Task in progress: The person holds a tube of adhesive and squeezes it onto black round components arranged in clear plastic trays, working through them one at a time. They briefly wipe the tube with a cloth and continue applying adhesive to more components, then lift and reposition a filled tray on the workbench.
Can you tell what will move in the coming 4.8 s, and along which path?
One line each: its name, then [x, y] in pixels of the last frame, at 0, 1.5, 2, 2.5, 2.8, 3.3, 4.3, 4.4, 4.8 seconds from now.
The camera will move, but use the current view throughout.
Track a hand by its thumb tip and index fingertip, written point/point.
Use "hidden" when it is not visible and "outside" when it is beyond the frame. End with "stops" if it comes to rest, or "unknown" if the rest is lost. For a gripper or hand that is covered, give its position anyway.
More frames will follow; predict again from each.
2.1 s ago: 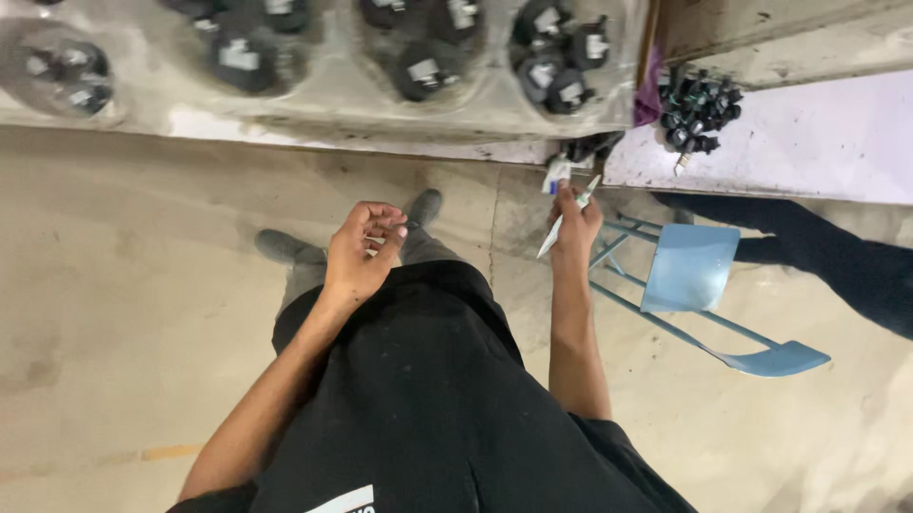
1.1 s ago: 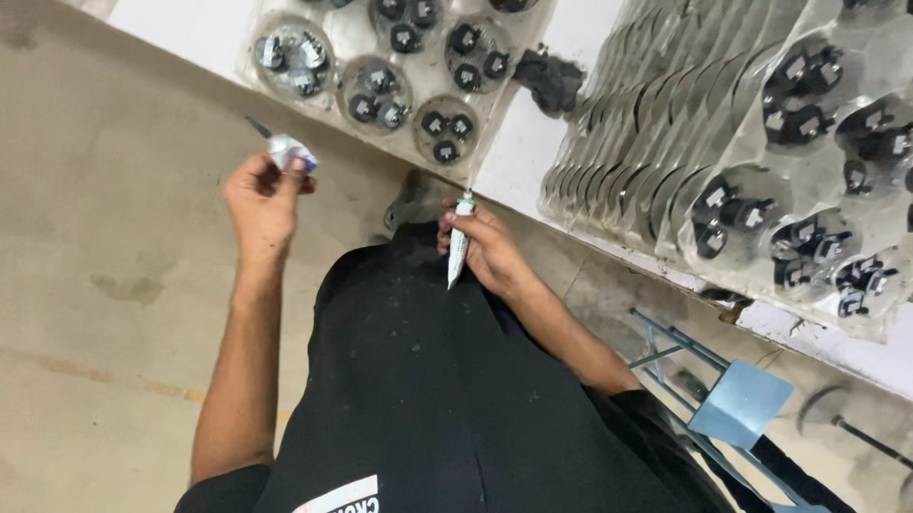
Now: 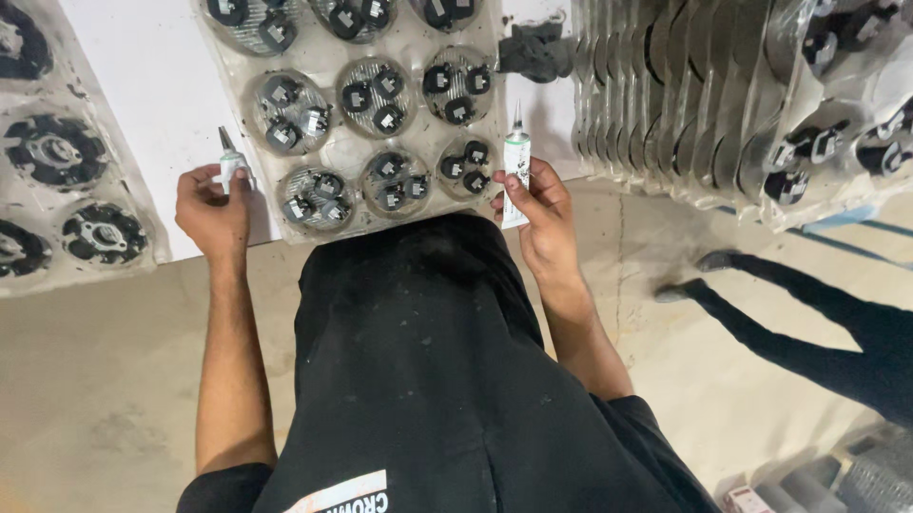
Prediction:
long blue and white adhesive tube: [516, 174] [520, 185] [529, 180] [530, 170] [509, 158] [475, 204] [447, 208] stops
black round component: hidden hidden hidden outside [364, 81] [351, 138] [340, 153] stops
left hand: [240, 169]/[217, 170] outside unknown
right hand: [513, 181]/[512, 163] [533, 204]/[533, 181] [544, 199]/[543, 177] [538, 192]/[545, 168] [517, 182]/[534, 156] [485, 219]/[513, 219] [483, 224]/[485, 245] stops

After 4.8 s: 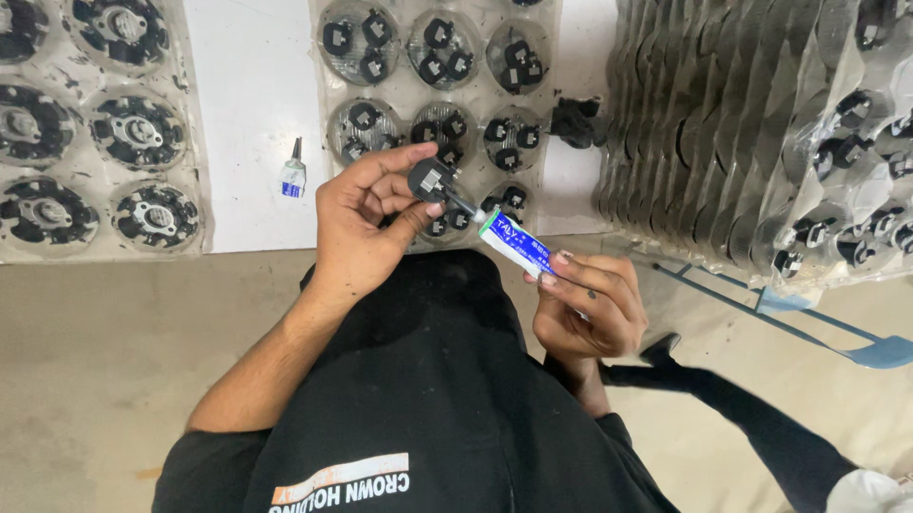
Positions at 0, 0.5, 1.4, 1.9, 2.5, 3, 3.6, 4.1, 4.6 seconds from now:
long blue and white adhesive tube: [516, 244] [530, 244] [527, 238] [593, 246] [608, 242] [615, 237] [564, 259] [539, 261] [539, 261]
black round component: [429, 180] [448, 198] [450, 194] hidden hidden hidden hidden hidden hidden
black round component: [516, 54] [516, 54] [516, 54] [516, 54] [518, 65] [537, 71] [496, 179] [474, 186] [475, 181]
left hand: [434, 206]/[429, 151] [450, 215]/[452, 171] [441, 206]/[462, 180] unknown
right hand: [543, 262]/[551, 282] [552, 261]/[564, 282] [552, 256]/[565, 277] [595, 266]/[619, 280] [609, 259]/[635, 269] [625, 258]/[644, 270] [574, 267]/[601, 313] [559, 272]/[577, 314] [567, 283]/[580, 316]

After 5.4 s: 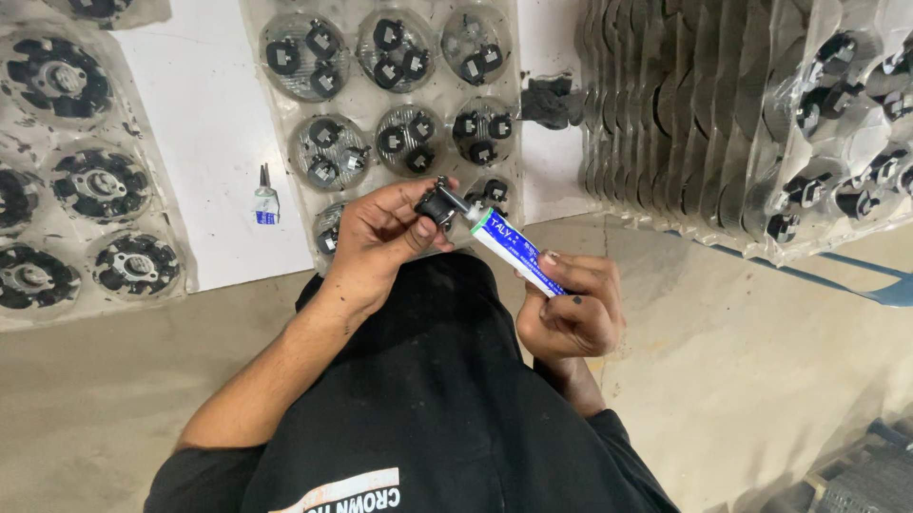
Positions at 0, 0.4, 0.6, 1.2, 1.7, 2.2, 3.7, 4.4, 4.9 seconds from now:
long blue and white adhesive tube: [514, 249] [517, 251] [520, 248] [586, 226] [607, 207] [588, 213] [630, 225] [642, 216] [637, 209]
black round component: [435, 207] [437, 204] [441, 205] [465, 24] stops
black round component: [472, 68] [472, 68] [472, 68] [472, 68] [465, 66] [459, 63] [571, 180] [585, 189] [578, 181]
left hand: [434, 223]/[446, 184] [427, 219]/[449, 185] [423, 212]/[446, 186] [435, 45]/[442, 11] [444, 79]/[424, 66] [450, 79]/[431, 56] [539, 197]/[541, 148] [564, 205]/[558, 163] [556, 193]/[560, 159]
right hand: [537, 257]/[558, 308] [538, 259]/[562, 307] [541, 256]/[567, 304] [592, 238]/[622, 272] [613, 222]/[646, 249] [600, 228]/[642, 250] [659, 227]/[688, 268] [663, 213]/[692, 257] [660, 208]/[697, 253]

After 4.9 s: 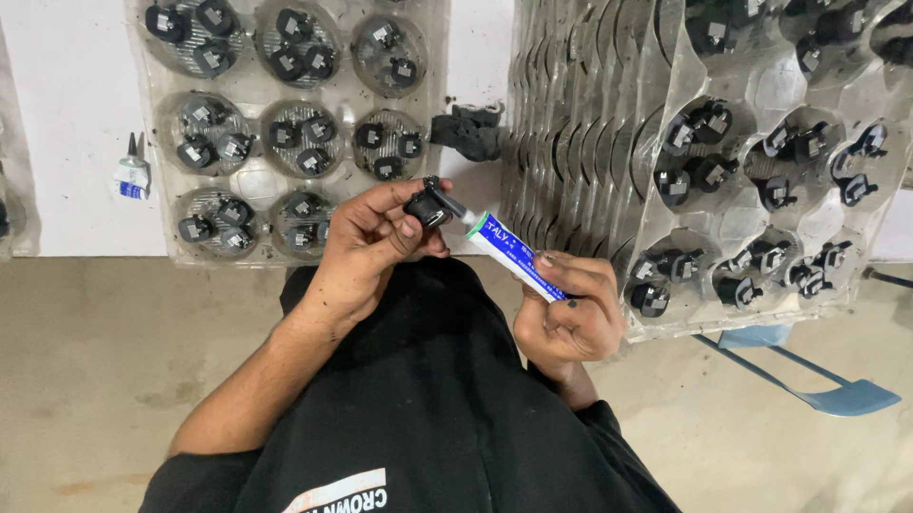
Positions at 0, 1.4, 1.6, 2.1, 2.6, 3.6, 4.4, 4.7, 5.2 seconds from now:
long blue and white adhesive tube: [511, 255] [519, 248] [527, 247] [430, 257] [364, 277] [316, 272] [336, 269] [338, 268] [368, 265]
black round component: [425, 208] hidden hidden [381, 78] stops
black round component: [401, 71] hidden [386, 54] [298, 195] [195, 203] [143, 182] [189, 208] [185, 206] [228, 203]
left hand: [418, 221]/[440, 187] [404, 73]/[406, 70] [401, 76]/[406, 43] [336, 222]/[310, 159] [251, 217]/[233, 164] [227, 208]/[208, 145] [248, 218]/[266, 175] [246, 219]/[281, 184] [276, 212]/[306, 183]
right hand: [536, 258]/[562, 314] [527, 264]/[562, 301] [535, 265]/[564, 285] [443, 272]/[482, 311] [383, 284]/[410, 342] [340, 276]/[352, 345] [351, 273]/[368, 340] [356, 270]/[374, 340] [388, 275]/[409, 340]

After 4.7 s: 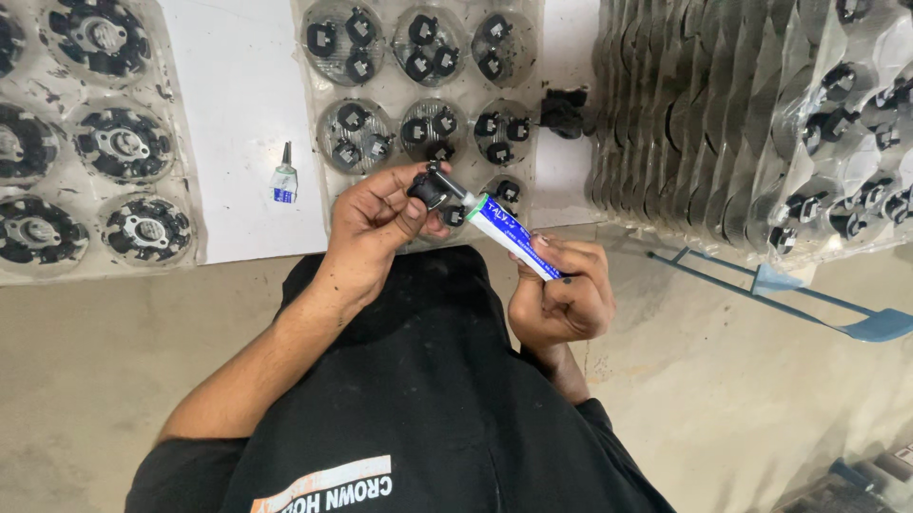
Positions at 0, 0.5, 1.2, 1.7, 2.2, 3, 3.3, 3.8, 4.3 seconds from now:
long blue and white adhesive tube: [511, 237] [528, 233] [611, 248] [611, 231] [615, 225] [552, 255] [532, 257] [518, 257] [517, 256]
black round component: [427, 190] [454, 184] [510, 64] [518, 66] stops
black round component: hidden hidden hidden hidden hidden [454, 182] [435, 183] stops
left hand: [425, 202]/[441, 170] [440, 195]/[455, 167] [481, 84]/[483, 59] unknown
right hand: [524, 237]/[555, 293] [545, 240]/[576, 292] [614, 262]/[639, 303] [616, 245]/[644, 283] [626, 244]/[645, 265] [558, 256]/[599, 306] [540, 260]/[577, 311] [540, 263]/[566, 312] [538, 258]/[567, 309]

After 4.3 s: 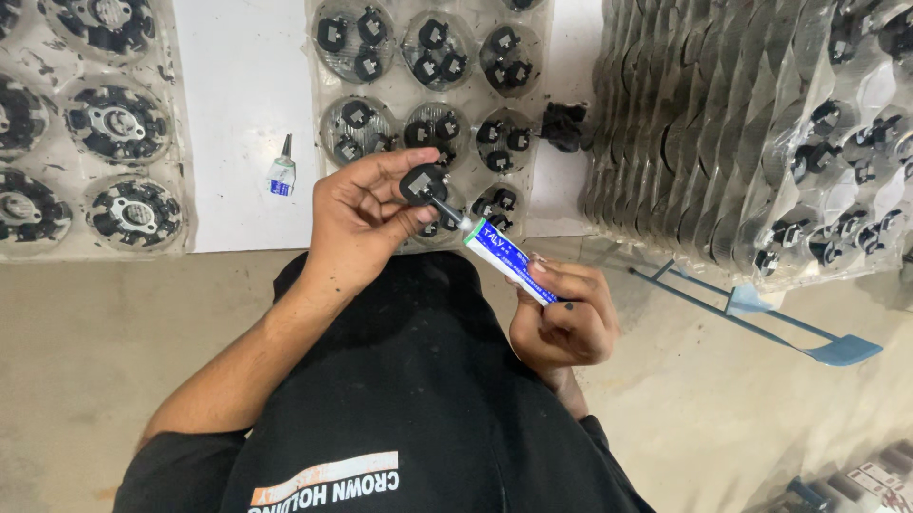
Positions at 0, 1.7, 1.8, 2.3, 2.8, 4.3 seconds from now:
long blue and white adhesive tube: [508, 261] [598, 242] [599, 241] [608, 233] [608, 234] [535, 246]
black round component: [424, 185] outside outside hidden hidden hidden
black round component: hidden outside outside outside outside [471, 180]
left hand: [431, 211]/[431, 156] [477, 7]/outside [478, 1]/outside outside outside [454, 199]/[462, 143]
right hand: [528, 265]/[554, 316] [604, 253]/[633, 296] [603, 253]/[633, 294] [612, 245]/[639, 280] [616, 249]/[642, 284] [557, 253]/[582, 306]

